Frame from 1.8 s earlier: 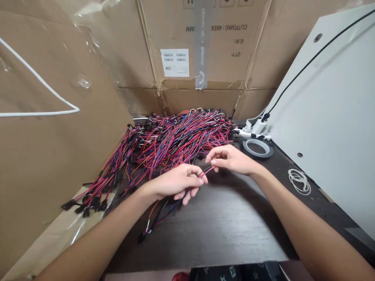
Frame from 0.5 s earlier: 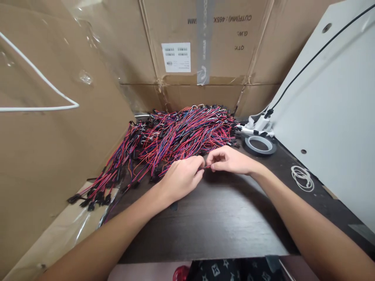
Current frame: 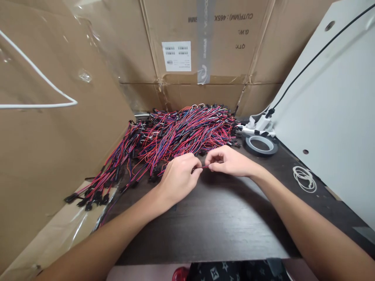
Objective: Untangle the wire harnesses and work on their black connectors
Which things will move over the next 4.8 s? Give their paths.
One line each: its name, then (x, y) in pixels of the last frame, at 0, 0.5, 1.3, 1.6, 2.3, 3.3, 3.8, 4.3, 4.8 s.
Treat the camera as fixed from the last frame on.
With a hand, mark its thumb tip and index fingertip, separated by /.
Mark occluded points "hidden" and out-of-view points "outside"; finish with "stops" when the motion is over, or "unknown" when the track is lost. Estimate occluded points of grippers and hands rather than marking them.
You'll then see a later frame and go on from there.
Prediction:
left hand: (201, 168)/(200, 172) (205, 172)/(206, 176) (205, 170)/(204, 175) (200, 173)/(203, 173) (206, 172)/(199, 179) (208, 180)/(201, 178) (205, 173)/(198, 172) (205, 168)/(205, 170) (203, 171)/(204, 174)
right hand: (213, 168)/(209, 170) (215, 164)/(214, 170) (212, 166)/(212, 170) (212, 166)/(213, 171) (212, 168)/(214, 172) (220, 157)/(222, 161) (220, 156)/(222, 159) (219, 159)/(220, 162) (213, 169)/(213, 173)

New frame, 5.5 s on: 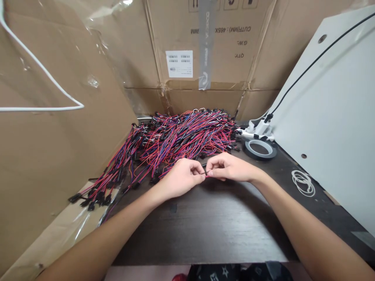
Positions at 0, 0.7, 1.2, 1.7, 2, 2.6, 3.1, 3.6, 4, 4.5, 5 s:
red, blue and black wire harness: (206, 173) (206, 174) (207, 175) (207, 175) (208, 174) (208, 176) (206, 177) (208, 178) stops
left hand: (206, 177)/(204, 180) (205, 176)/(205, 176) (204, 174)/(206, 177) (203, 176)/(203, 180) (205, 175)/(204, 179) (207, 178)/(206, 181) (204, 178)/(203, 181) (199, 180)/(198, 182) (198, 181)/(197, 182) (198, 181)/(197, 183) (206, 182)/(204, 184)
right hand: (209, 176)/(212, 178) (209, 179)/(208, 185) (210, 178)/(210, 180) (212, 176)/(213, 181) (212, 176)/(210, 177) (212, 177)/(212, 179) (212, 179)/(211, 181) (219, 181)/(221, 181) (220, 183)/(221, 182) (216, 184)/(217, 184) (210, 185)/(210, 188)

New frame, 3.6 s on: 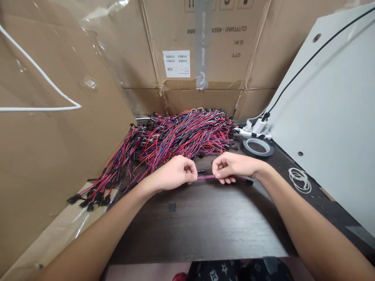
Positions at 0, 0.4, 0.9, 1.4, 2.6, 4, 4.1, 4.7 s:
red, blue and black wire harness: (206, 177) (206, 178) (205, 179) (205, 180) (215, 174) (205, 177) (205, 178) (204, 174)
right hand: (217, 180)/(218, 180) (218, 181)/(219, 180) (214, 182)/(215, 183) (207, 183)/(208, 187) (227, 175)/(228, 178) (205, 181)/(207, 187) (205, 182)/(207, 187) (203, 175)/(205, 177)

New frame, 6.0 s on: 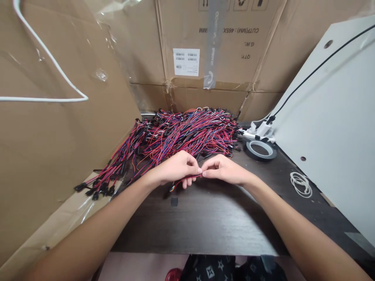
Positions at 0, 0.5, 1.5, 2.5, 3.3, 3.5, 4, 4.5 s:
red, blue and black wire harness: (204, 174) (205, 170) (209, 163) (210, 163) (210, 164) (210, 164) (207, 167) (208, 169)
left hand: (203, 172)/(198, 179) (201, 170)/(199, 173) (194, 169)/(202, 169) (198, 170)/(204, 165) (192, 169)/(199, 166) (192, 170)/(199, 171) (202, 170)/(205, 171) (206, 170)/(205, 172)
right hand: (202, 176)/(202, 181) (208, 170)/(206, 173) (212, 162)/(211, 165) (212, 162)/(211, 166) (213, 163)/(212, 167) (213, 163)/(211, 167) (209, 167)/(207, 171) (208, 169)/(207, 172)

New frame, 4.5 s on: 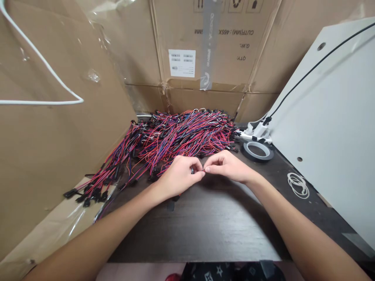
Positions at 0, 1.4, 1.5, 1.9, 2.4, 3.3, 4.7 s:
red, blue and black wire harness: (205, 172) (202, 181) (202, 181) (202, 179) (203, 175) (203, 174) (204, 177)
left hand: (203, 173)/(202, 175) (196, 188)/(198, 187) (197, 186)/(197, 187) (199, 184)/(198, 188) (197, 178)/(202, 180) (196, 176)/(200, 178) (199, 184)/(202, 181)
right hand: (205, 172)/(204, 175) (204, 181)/(203, 184) (203, 180)/(203, 183) (204, 179)/(203, 181) (205, 174)/(206, 176) stops

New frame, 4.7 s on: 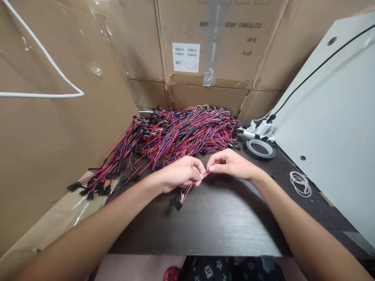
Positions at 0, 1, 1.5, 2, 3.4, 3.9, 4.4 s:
red, blue and black wire harness: (206, 173) (204, 172) (227, 170) stops
right hand: (208, 171)/(208, 173) (205, 171)/(207, 174) (291, 206)/(283, 201) (329, 277)/(327, 262) (346, 279)/(340, 262) outside/(336, 261) (339, 274)/(336, 259)

